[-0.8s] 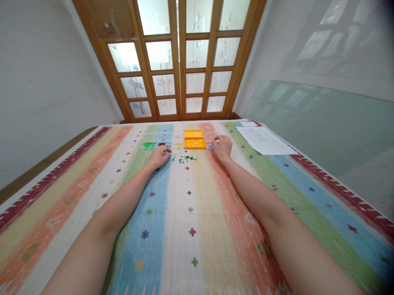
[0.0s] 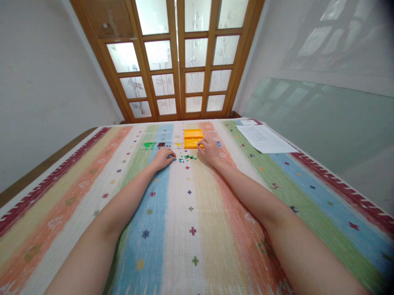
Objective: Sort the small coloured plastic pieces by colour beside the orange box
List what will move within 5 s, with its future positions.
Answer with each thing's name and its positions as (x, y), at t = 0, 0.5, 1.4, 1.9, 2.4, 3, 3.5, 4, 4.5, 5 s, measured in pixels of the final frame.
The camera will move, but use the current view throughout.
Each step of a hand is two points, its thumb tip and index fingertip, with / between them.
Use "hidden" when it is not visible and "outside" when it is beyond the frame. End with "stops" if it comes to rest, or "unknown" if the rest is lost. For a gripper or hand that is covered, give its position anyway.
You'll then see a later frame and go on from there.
small dark brown plastic piece: (174, 157) (173, 142) hidden hidden hidden hidden hidden hidden hidden hidden
small green plastic piece: hidden hidden (175, 155) (170, 146) (149, 140) hidden hidden hidden hidden hidden
left hand: (175, 158)/(176, 159) (174, 143)/(174, 144) (175, 155)/(176, 156) (170, 149)/(172, 149) (151, 142)/(152, 140) (175, 144)/(177, 143) (174, 143)/(174, 143) stops
right hand: (200, 147)/(198, 147) (195, 150)/(194, 151) (194, 151)/(194, 153) stops

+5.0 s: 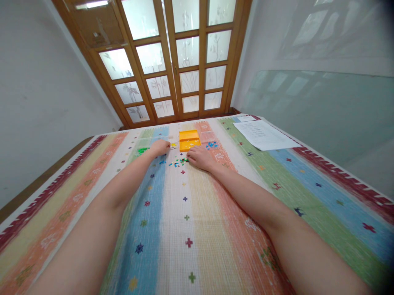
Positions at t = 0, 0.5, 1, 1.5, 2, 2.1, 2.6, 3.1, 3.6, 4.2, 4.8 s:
small green plastic piece: hidden hidden hidden hidden hidden hidden hidden (164, 145) (164, 146) (139, 146) hidden
left hand: (169, 149)/(169, 149) (170, 150)/(170, 151) (169, 150)/(169, 151) (169, 149)/(169, 149) (168, 146)/(168, 147) (168, 146)/(169, 147) (165, 147)/(169, 146) (162, 148)/(164, 148) (163, 148)/(164, 149) (139, 149)/(141, 147) (162, 163)/(165, 163)
right hand: (188, 157)/(188, 159) (188, 157)/(188, 159) (188, 158)/(189, 159) (188, 158)/(188, 159) (188, 158)/(188, 160) (188, 158)/(189, 160) (188, 158)/(188, 159) (188, 158)/(189, 160) (188, 158)/(188, 160) (187, 159)/(188, 160) (177, 163)/(177, 164)

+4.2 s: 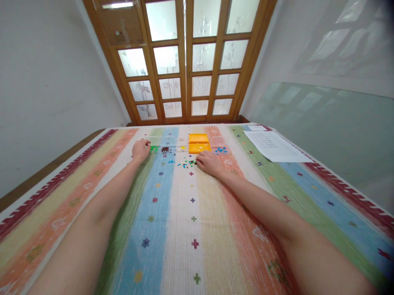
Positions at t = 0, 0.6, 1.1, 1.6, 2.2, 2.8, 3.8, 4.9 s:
small blue plastic piece: hidden (184, 164) (186, 161) (217, 142) hidden hidden hidden hidden
small blue plastic piece: hidden hidden hidden hidden hidden hidden (183, 165) (206, 146)
left hand: (150, 145)/(151, 145) (171, 162)/(173, 162) (175, 164)/(176, 164) (174, 164)/(175, 165) (178, 166)/(182, 166) (178, 169)/(180, 168) (181, 163)/(181, 164) (181, 169)/(184, 166)
right hand: (197, 161)/(197, 163) (186, 164)/(186, 165) (187, 163)/(186, 165) (218, 144)/(216, 144) (197, 155)/(196, 156) (192, 161)/(191, 162) (184, 165)/(184, 166) (207, 147)/(205, 148)

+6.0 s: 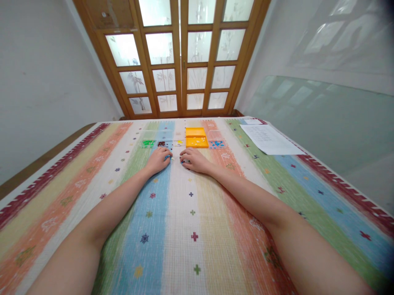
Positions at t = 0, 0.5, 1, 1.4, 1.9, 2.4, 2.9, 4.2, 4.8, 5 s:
small blue plastic piece: (182, 161) (213, 136) hidden hidden hidden hidden hidden hidden hidden hidden
small blue plastic piece: hidden hidden hidden hidden hidden (173, 158) (173, 155) (193, 144) stops
left hand: (170, 158)/(173, 157) (172, 160)/(174, 161) (174, 162)/(176, 162) (167, 155)/(169, 150) (164, 153)/(166, 147) (166, 154)/(169, 151) (166, 154)/(169, 152) (172, 150)/(172, 151) stops
right hand: (183, 164)/(180, 163) (212, 138)/(210, 137) (201, 145)/(198, 144) (199, 149)/(197, 148) (197, 150)/(196, 149) (174, 162)/(175, 161) (175, 155)/(176, 156) (193, 145)/(192, 146) stops

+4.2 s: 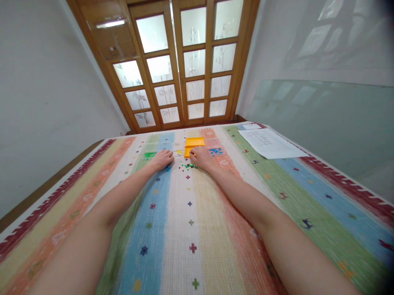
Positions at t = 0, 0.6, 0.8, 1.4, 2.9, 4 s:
small blue plastic piece: (191, 153) (190, 153) (190, 154) (190, 154) (182, 154) (209, 154)
left hand: (171, 160)/(171, 161) (169, 160)/(170, 162) (168, 160)/(170, 162) (165, 156)/(167, 157) (160, 158)/(161, 157) (159, 159)/(161, 159)
right hand: (191, 154)/(191, 155) (191, 155)/(190, 156) (191, 155)/(190, 156) (191, 156)/(190, 157) (183, 156)/(182, 155) (210, 158)/(206, 152)

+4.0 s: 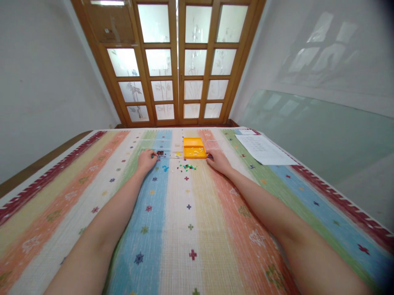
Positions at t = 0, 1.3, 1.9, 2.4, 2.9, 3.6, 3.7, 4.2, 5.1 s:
small white plastic piece: hidden hidden (198, 166) (199, 150) hidden hidden hidden hidden hidden
small green plastic piece: hidden hidden hidden hidden hidden hidden hidden (185, 168) (146, 148)
left hand: (155, 157)/(157, 157) (158, 155)/(159, 151) (181, 169)/(185, 168) (181, 170)/(185, 167) (186, 171)/(189, 167) (193, 177)/(197, 174) (192, 176)/(196, 175) (185, 171)/(186, 173) (147, 150)/(148, 148)
right hand: (209, 160)/(205, 154) (199, 166)/(196, 166) (199, 168)/(198, 170) (201, 152)/(199, 153) (199, 162)/(197, 163) stops

